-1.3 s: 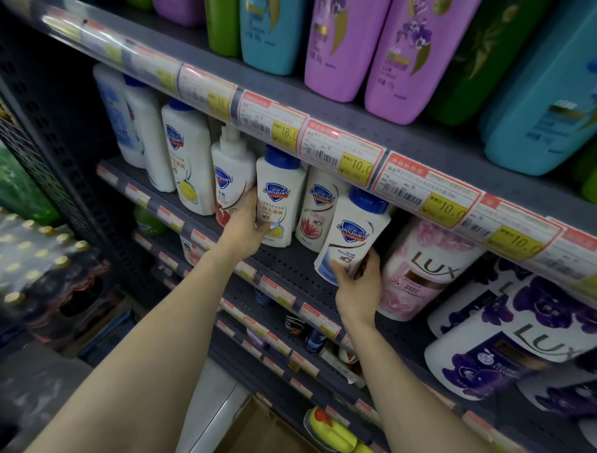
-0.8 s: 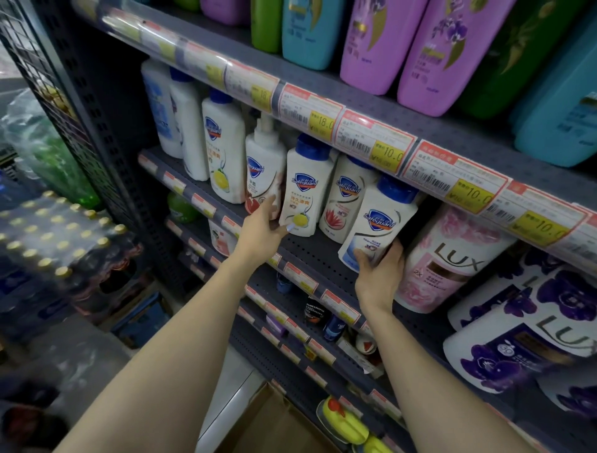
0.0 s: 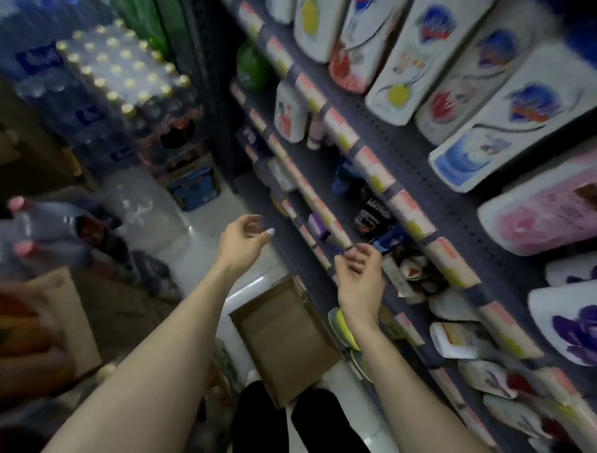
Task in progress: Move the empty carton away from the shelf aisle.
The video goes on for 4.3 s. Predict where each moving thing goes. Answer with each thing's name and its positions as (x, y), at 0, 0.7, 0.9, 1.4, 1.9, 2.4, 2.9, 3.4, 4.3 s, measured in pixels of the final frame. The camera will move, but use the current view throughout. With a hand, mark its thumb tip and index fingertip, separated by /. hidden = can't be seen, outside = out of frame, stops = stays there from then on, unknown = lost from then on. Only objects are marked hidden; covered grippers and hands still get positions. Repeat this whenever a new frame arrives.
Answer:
open brown cardboard carton: (285, 339) (282, 333) (282, 335) (282, 335) (282, 339) (307, 387) outside outside outside
left hand: (275, 229)/(265, 220) (260, 347)/(239, 352) (261, 347)/(246, 352) (251, 359)/(241, 356) (241, 366)/(225, 361) (248, 416)/(235, 408) outside outside outside
right hand: (337, 253)/(353, 244) (309, 318)/(316, 308) (310, 317)/(316, 307) (315, 316)/(315, 306) (323, 311)/(319, 303) (359, 337)/(353, 327) (422, 432)/(418, 404) outside outside

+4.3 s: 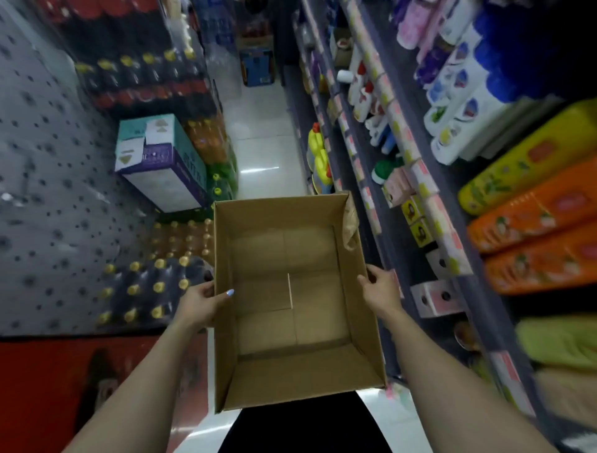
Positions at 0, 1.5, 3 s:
open brown cardboard carton: (293, 297) outside outside
left hand: (232, 290)/(225, 285) outside (492, 452)/(482, 432)
right hand: (360, 274)/(365, 264) outside outside

